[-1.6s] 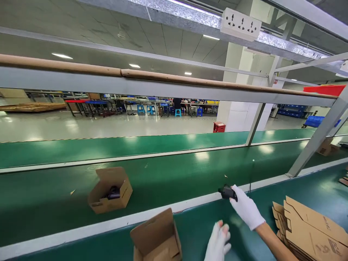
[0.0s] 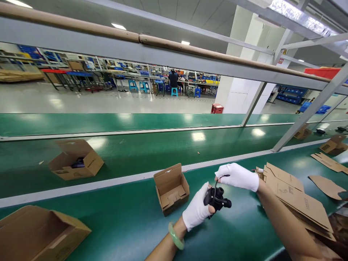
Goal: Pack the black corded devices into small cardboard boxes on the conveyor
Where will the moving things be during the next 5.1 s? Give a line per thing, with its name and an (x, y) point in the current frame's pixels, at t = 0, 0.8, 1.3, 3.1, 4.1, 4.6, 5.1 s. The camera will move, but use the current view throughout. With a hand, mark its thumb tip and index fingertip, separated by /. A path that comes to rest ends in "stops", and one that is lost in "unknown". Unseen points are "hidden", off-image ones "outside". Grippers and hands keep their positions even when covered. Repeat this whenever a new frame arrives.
black corded device: (216, 198) (190, 184) (153, 189) (122, 151) stops
small cardboard box: (171, 189) (171, 189) (171, 189) (121, 149) stops
small cardboard box: hidden hidden hidden hidden (197, 177) (198, 182) (202, 190)
left hand: (213, 210)/(214, 193) (197, 192)/(198, 180) (171, 200)/(153, 187) unknown
right hand: (220, 179)/(216, 181) (207, 178)/(201, 180) (175, 188)/(174, 186) unknown

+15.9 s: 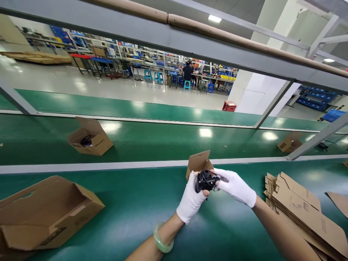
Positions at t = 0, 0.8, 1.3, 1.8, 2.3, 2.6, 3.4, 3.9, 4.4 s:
small cardboard box: (199, 165) (202, 165) (198, 142) (183, 140) stops
black corded device: (207, 181) (202, 169) (199, 146) (182, 143) stops
small cardboard box: hidden (304, 208) (295, 201) (241, 193) (219, 203) (213, 208) (217, 199) (214, 205) (215, 202)
left hand: (206, 191)/(204, 174) (191, 175)/(193, 176) (195, 153)/(194, 148) (240, 216)/(224, 175) (210, 182)/(209, 168) (208, 185)/(207, 171) (208, 212)/(207, 189) (209, 216)/(209, 194) (209, 215)/(213, 191)
right hand: (215, 182)/(207, 174) (228, 159)/(226, 160) (283, 178)/(285, 180) (245, 161)/(245, 160) (238, 173)/(233, 161) (217, 195)/(218, 182) (233, 173)/(224, 164) (226, 191)/(213, 177) (212, 193)/(212, 185)

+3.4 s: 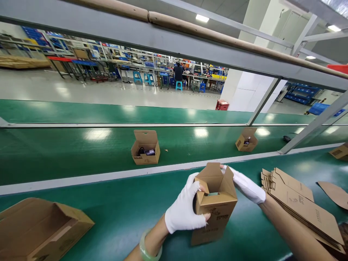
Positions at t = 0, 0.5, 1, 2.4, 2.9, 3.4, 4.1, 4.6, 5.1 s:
small cardboard box: (214, 203) (212, 209) (213, 206) (195, 179) stops
stack of flat cardboard box blanks: (300, 207) (300, 207) (300, 207) (300, 207) (300, 207) (300, 207) (306, 212) (320, 198) (330, 175)
right hand: (230, 174)/(220, 165) (224, 193)/(210, 179) (210, 196)/(210, 187) (198, 149)/(197, 145) (220, 170)/(218, 167) (310, 205)/(319, 205) (343, 235)/(343, 230) outside outside

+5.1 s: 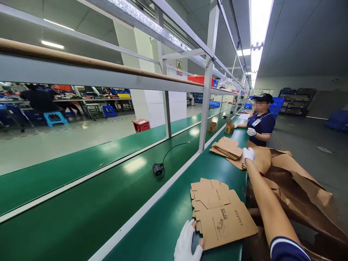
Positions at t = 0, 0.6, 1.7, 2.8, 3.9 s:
black corded device: (158, 170) (158, 170) outside hidden hidden
left hand: (197, 238)/(194, 222) (187, 240)/(185, 227) outside unknown
right hand: (241, 147)/(243, 149) (155, 174)/(163, 167) outside outside unknown

